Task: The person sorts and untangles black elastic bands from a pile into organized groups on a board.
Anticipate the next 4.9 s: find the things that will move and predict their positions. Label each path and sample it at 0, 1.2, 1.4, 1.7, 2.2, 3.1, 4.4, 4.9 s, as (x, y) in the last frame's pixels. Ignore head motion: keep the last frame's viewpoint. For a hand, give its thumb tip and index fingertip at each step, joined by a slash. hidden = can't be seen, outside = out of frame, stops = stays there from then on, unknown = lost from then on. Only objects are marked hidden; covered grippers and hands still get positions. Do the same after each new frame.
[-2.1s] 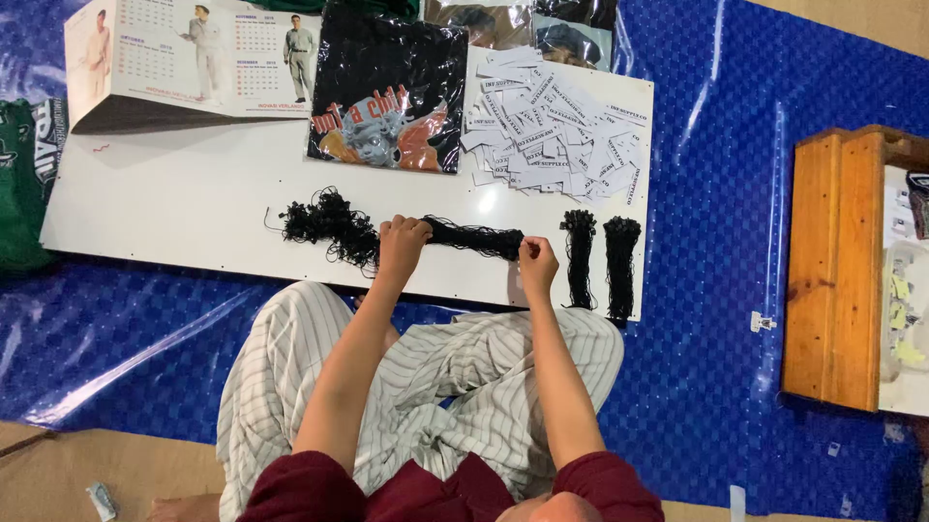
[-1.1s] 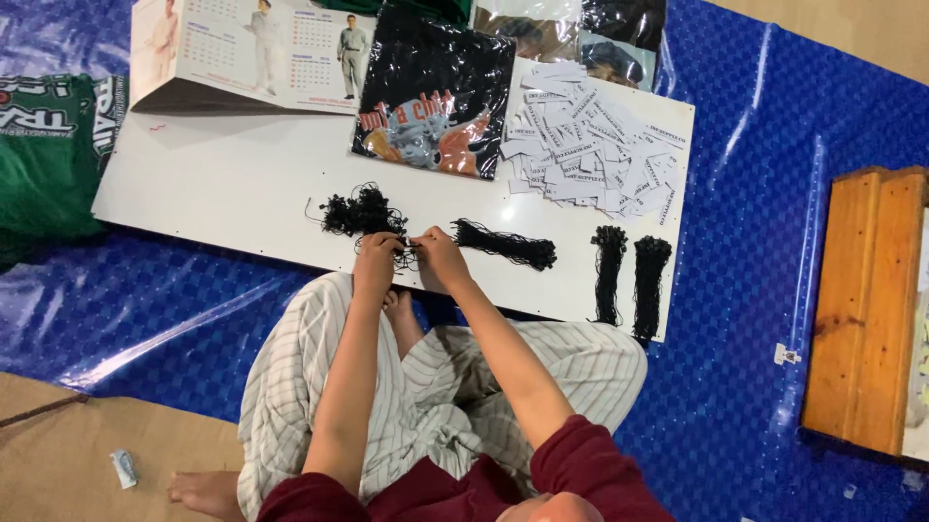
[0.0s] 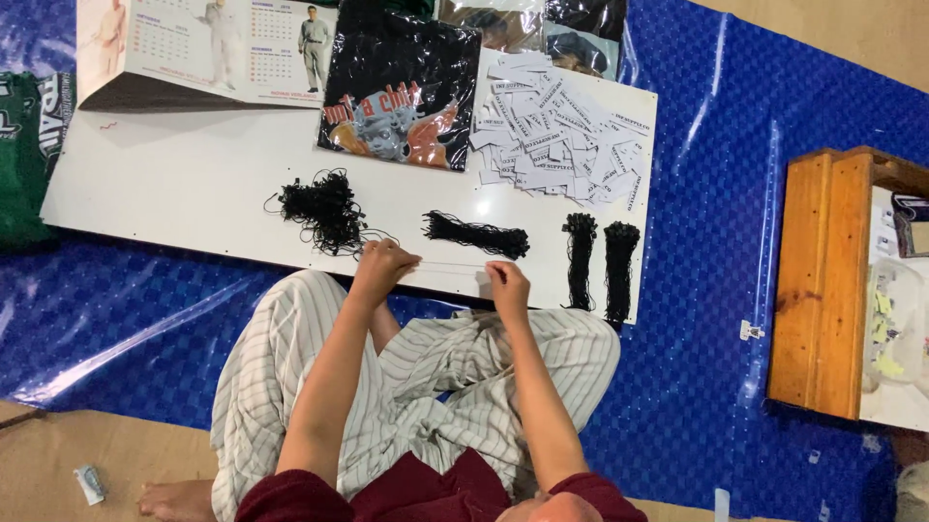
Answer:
black elastic band: hidden hidden hidden hidden hidden (404, 252) (449, 250) (476, 242)
left hand: (416, 269)/(417, 264) (391, 244)/(389, 240) (382, 255)/(378, 246) (384, 253)/(383, 247) (388, 254)/(383, 247) (403, 257)/(402, 249) (412, 255)/(414, 251) (428, 237)/(430, 236)
right hand: (487, 265)/(489, 263) (507, 249)/(511, 244) (468, 259)/(471, 253) (444, 272)/(446, 269) (452, 273)/(452, 269) (409, 257)/(410, 247) (482, 255)/(489, 249) (524, 249)/(530, 244)

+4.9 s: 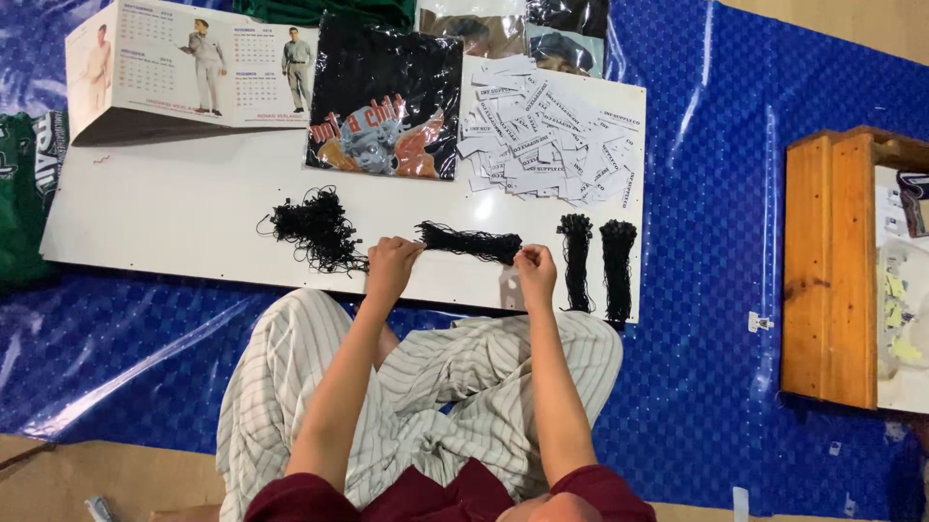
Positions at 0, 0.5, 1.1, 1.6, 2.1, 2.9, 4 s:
black elastic band: hidden hidden (360, 252) (434, 274) (446, 271) (472, 242) hidden
left hand: (420, 250)/(422, 249) (426, 241)/(421, 236) (363, 241)/(357, 247) (452, 282)/(452, 276) (413, 269)/(415, 269) (431, 240)/(423, 236) (365, 244)/(360, 243)
right hand: (518, 256)/(523, 250) (519, 253)/(523, 245) (523, 260)/(528, 251) (455, 284)/(458, 271) (484, 272)/(481, 272) (517, 246)/(519, 247) (519, 255)/(523, 252)

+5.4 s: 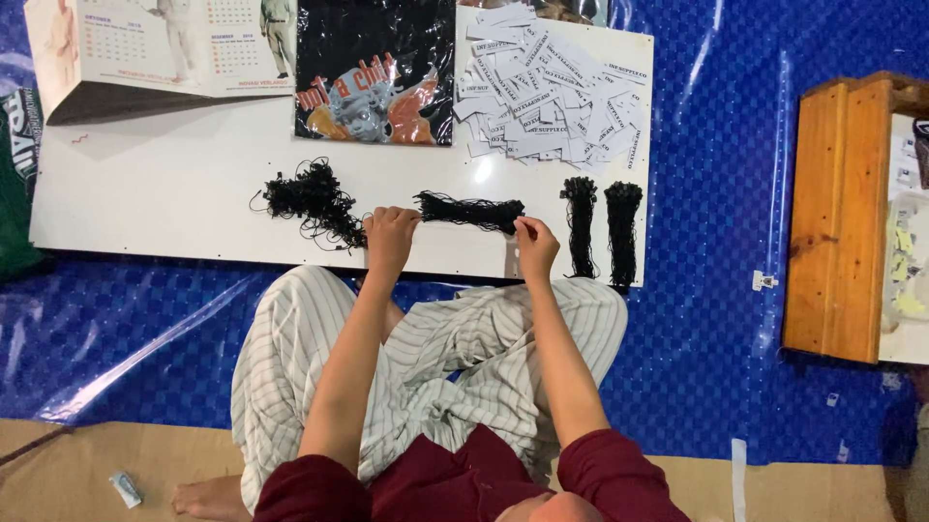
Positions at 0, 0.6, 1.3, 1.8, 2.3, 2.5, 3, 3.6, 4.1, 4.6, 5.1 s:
black elastic band: hidden hidden hidden hidden (379, 236) (382, 236) (395, 233) (448, 253) (464, 244) (469, 210) hidden
left hand: (420, 220)/(417, 218) (399, 218)/(393, 210) (373, 237)/(364, 231) (375, 233)/(369, 231) (378, 233)/(377, 226) (385, 238)/(384, 231) (351, 229)/(347, 225) (401, 243)/(396, 236) (413, 243)/(412, 239) (419, 214)/(418, 210) (371, 247)/(361, 244)
right hand: (518, 219)/(518, 219) (518, 223)/(525, 221) (494, 241)/(501, 237) (492, 242)/(500, 238) (411, 240)/(411, 235) (385, 235)/(384, 228) (432, 231)/(432, 228) (498, 256)/(494, 253) (511, 252)/(512, 242) (519, 216)/(520, 210) (507, 247)/(510, 234)

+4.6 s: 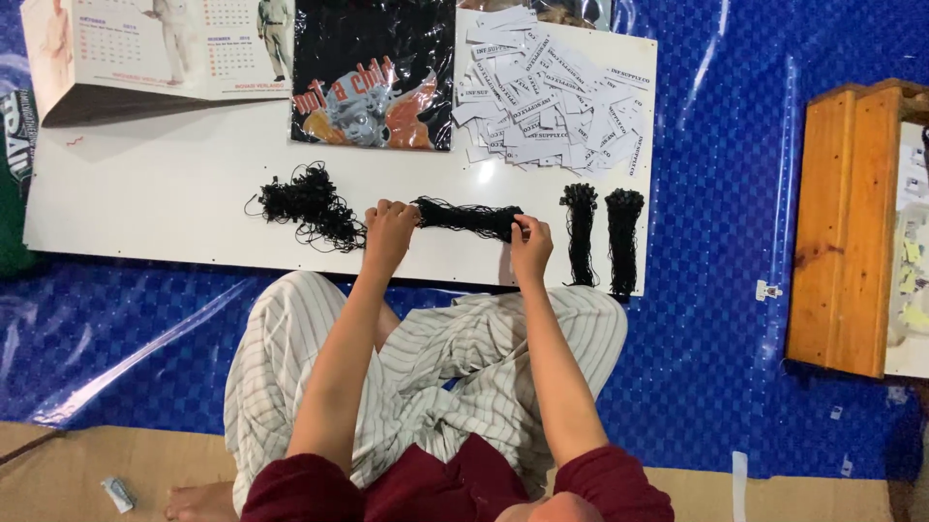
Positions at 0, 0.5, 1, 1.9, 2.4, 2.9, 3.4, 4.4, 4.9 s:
black elastic band: hidden hidden (364, 247) (413, 267) (414, 266) (438, 242) (467, 219) hidden hidden
left hand: (415, 221)/(414, 217) (365, 254)/(356, 251) (370, 252)/(360, 250) (413, 273)/(417, 268) (412, 269)/(413, 256) (387, 243)/(387, 241) (419, 216)/(416, 212) (364, 222)/(356, 219) (385, 225)/(381, 229)
right hand: (516, 224)/(517, 218) (504, 255)/(507, 242) (502, 256)/(504, 245) (422, 262)/(422, 255) (424, 270)/(424, 264) (492, 248)/(487, 239) (518, 225)/(517, 220) (523, 232)/(527, 223) (524, 237)/(528, 226)

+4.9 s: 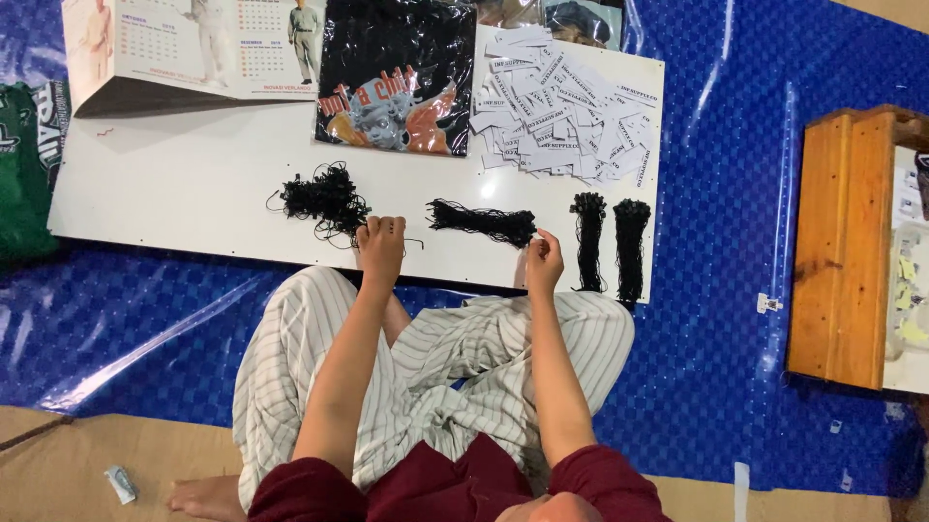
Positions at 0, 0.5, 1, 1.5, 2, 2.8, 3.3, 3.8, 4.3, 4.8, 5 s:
black elastic band: (388, 223) (419, 237) (459, 267) (459, 246) (482, 221) hidden hidden hidden hidden hidden hidden
black elastic band: hidden hidden hidden hidden hidden hidden (407, 256) (424, 262) (444, 251) (452, 247) (465, 236)
left hand: (400, 225)/(396, 229) (425, 245)/(432, 241) (460, 270)/(459, 266) (409, 234)/(405, 233) (436, 220)/(429, 217) (395, 252)/(390, 243) (411, 260)/(408, 259) (422, 264)/(418, 259) (395, 251)/(399, 245) (398, 246)/(395, 241) (412, 236)/(412, 230)
right hand: (534, 241)/(538, 231) (519, 249)/(519, 239) (467, 267)/(467, 261) (506, 252)/(510, 251) (532, 229)/(534, 221) (518, 244)/(520, 234) (445, 262)/(446, 255) (429, 262)/(431, 261) (483, 253)/(483, 251) (502, 251)/(501, 248) (518, 242)/(516, 239)

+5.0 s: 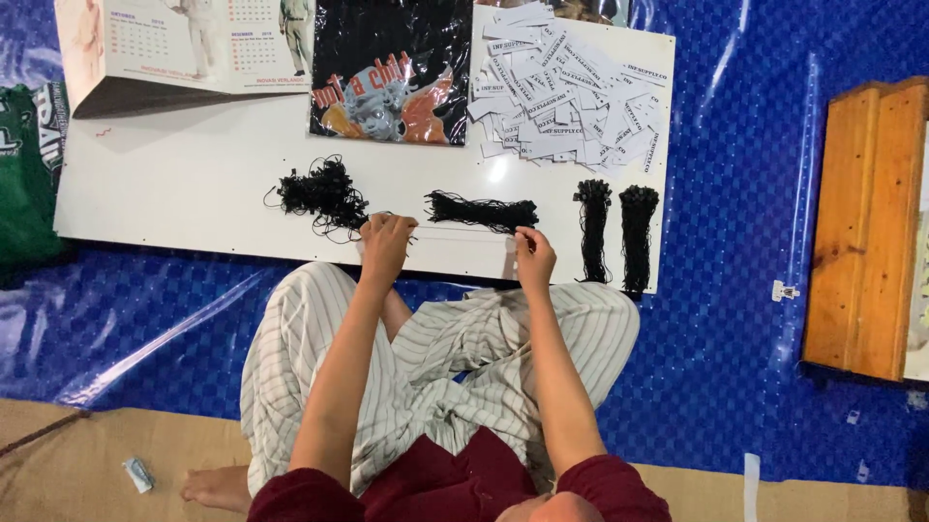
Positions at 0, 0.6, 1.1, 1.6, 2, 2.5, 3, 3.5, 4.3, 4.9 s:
black elastic band: hidden hidden (354, 208) (424, 249) (450, 264) (474, 229) hidden hidden hidden hidden
black elastic band: hidden hidden hidden hidden hidden hidden hidden hidden (368, 224) (453, 266)
left hand: (412, 230)/(412, 224) (421, 213)/(423, 209) (364, 207)/(359, 207) (436, 253)/(441, 250) (456, 271)/(456, 265) (425, 226)/(422, 225) (422, 210)/(422, 202) (366, 234)/(364, 230) (376, 229)/(367, 225) (456, 269)/(459, 263)
right hand: (521, 234)/(519, 231) (533, 226)/(536, 219) (538, 240)/(539, 227) (503, 245)/(506, 236) (466, 265)/(465, 262) (528, 230)/(530, 230) (545, 216)/(541, 209) (541, 235)/(535, 224) (539, 241)/(532, 229) (456, 266)/(457, 255)

